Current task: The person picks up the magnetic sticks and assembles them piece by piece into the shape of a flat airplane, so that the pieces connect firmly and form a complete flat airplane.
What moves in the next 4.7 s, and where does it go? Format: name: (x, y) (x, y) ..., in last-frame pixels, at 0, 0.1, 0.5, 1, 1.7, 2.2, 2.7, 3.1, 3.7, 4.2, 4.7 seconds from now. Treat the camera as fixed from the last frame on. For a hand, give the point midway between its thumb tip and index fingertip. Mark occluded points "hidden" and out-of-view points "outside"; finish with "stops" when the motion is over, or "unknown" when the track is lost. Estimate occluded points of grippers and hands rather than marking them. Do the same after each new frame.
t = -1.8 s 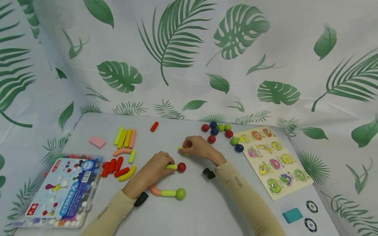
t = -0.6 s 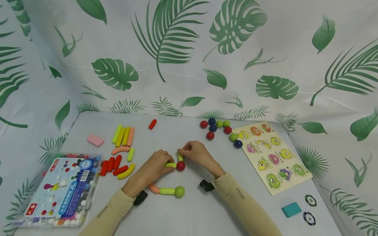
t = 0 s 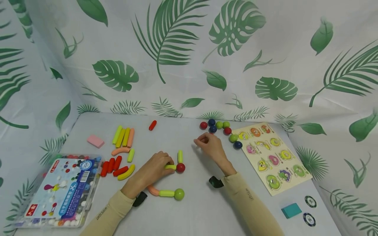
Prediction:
red magnetic ball: (210, 137) (210, 137) (210, 137) (202, 137) (181, 144) stops
curved yellow magnetic stick: (127, 173) (127, 173) (127, 173) (127, 173) (127, 173) (127, 173) (129, 170) (130, 168) (132, 170) (163, 165) (201, 178)
left hand: (181, 169) (181, 169) (181, 169) (180, 169) (180, 169) (180, 169) (165, 164) (144, 167) (143, 170) (175, 167) (209, 180)
right hand: (203, 141) (209, 137) (217, 134) (208, 137) (187, 144) (187, 146) (190, 145) (193, 144) (198, 144) (206, 144) (214, 146)

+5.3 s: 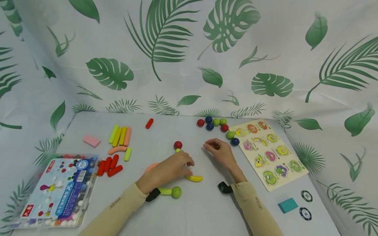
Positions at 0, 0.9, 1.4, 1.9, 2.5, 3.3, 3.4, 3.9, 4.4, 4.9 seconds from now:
curved yellow magnetic stick: (194, 178) (193, 178) (194, 163) (196, 157) (193, 141) (187, 140) stops
magnetic stick and ball assembly: (165, 191) (166, 166) stops
left hand: (198, 170) (171, 166) (171, 167) (172, 166) (172, 166) (172, 166) (172, 166) (172, 167) (172, 165) (182, 146)
right hand: (211, 144) (199, 179) (204, 163) (205, 159) (201, 142) (196, 140) (198, 140) (227, 135) (239, 140) (239, 142)

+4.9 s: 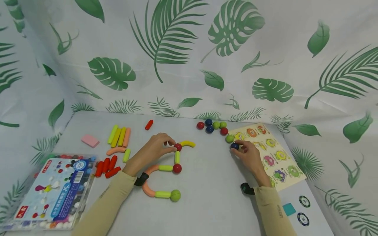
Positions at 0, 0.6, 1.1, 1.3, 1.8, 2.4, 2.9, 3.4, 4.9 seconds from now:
blue magnetic ball: (234, 146) (223, 146) (206, 146) (202, 146) (198, 146) stops
long peach magnetic stick: (126, 137) (126, 137) (126, 137) (126, 137) (126, 137) (126, 137) (127, 135) (128, 133) (185, 148)
left hand: (182, 148) (191, 141) (192, 143) (192, 143) (192, 142) (185, 141) (142, 132) (134, 138) (189, 151)
right hand: (239, 145) (227, 146) (211, 146) (207, 146) (203, 147) (203, 147) (204, 147) (205, 147) (213, 145)

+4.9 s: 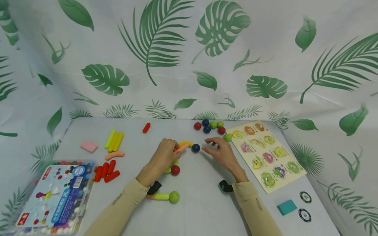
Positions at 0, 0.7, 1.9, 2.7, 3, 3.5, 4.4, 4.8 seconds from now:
long peach magnetic stick: (180, 149) (161, 151) (177, 149) (199, 165) (198, 165) (196, 165) (201, 158) (197, 161)
left hand: (186, 151) (163, 152) (177, 153) (199, 166) (196, 163) (177, 160) (172, 170) (172, 170)
right hand: (210, 145) (210, 145) (212, 143) (218, 142) (216, 147) (204, 163) (209, 159) (205, 157)

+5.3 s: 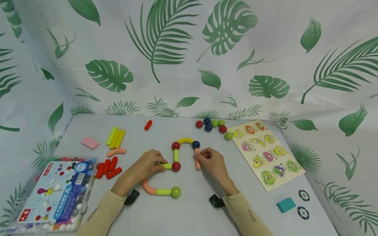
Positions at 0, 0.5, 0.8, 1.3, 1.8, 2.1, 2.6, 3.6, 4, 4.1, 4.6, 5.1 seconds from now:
green magnetic ball: (229, 136) (230, 135) (231, 135) (230, 139) (218, 156) (209, 169) (204, 174) (202, 174) (201, 174) stops
magnetic stick and ball assembly: (167, 167) (166, 167) (166, 166) (166, 167) (167, 167) (164, 192) stops
left hand: (173, 167) (173, 167) (173, 167) (173, 167) (177, 163) (183, 163) (204, 156) (207, 158) (206, 158) (206, 158) (204, 157) (159, 150)
right hand: (205, 154) (232, 135) (234, 132) (233, 138) (221, 155) (213, 168) (207, 172) (206, 173) (205, 173) stops

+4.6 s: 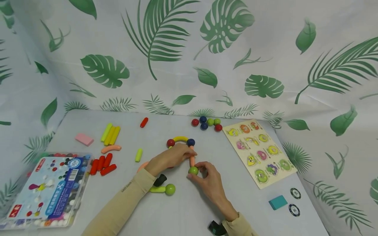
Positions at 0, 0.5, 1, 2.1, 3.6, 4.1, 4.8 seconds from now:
short lime magnetic stick: (172, 152) (172, 152) (172, 152) (172, 152) (169, 152) (165, 149) (164, 142)
red magnetic ball: (171, 143) (171, 143) (171, 143) (171, 143) (169, 143) (165, 139) (163, 133)
curved yellow magnetic stick: (180, 138) (180, 138) (180, 138) (180, 138) (177, 137) (174, 133) (172, 127)
blue magnetic ball: (191, 142) (191, 142) (191, 142) (191, 142) (188, 138) (184, 135) (181, 129)
long peach magnetic stick: (192, 157) (192, 156) (192, 156) (192, 156) (189, 151) (185, 148) (183, 141)
green magnetic ball: (194, 170) (193, 171) (194, 170) (195, 170) (192, 165) (188, 162) (185, 153)
short lime magnetic stick: (139, 155) (140, 155) (139, 153) (186, 168) (181, 165) (177, 161) (175, 153)
magnetic stick and ball assembly: (158, 189) (158, 189) (158, 189) (158, 189) (161, 164) (155, 160) (153, 151)
left hand: (200, 154) (154, 147) (146, 154) (193, 170) (172, 164) (156, 161) (154, 152)
right hand: (198, 170) (198, 170) (199, 170) (200, 170) (197, 165) (193, 161) (190, 154)

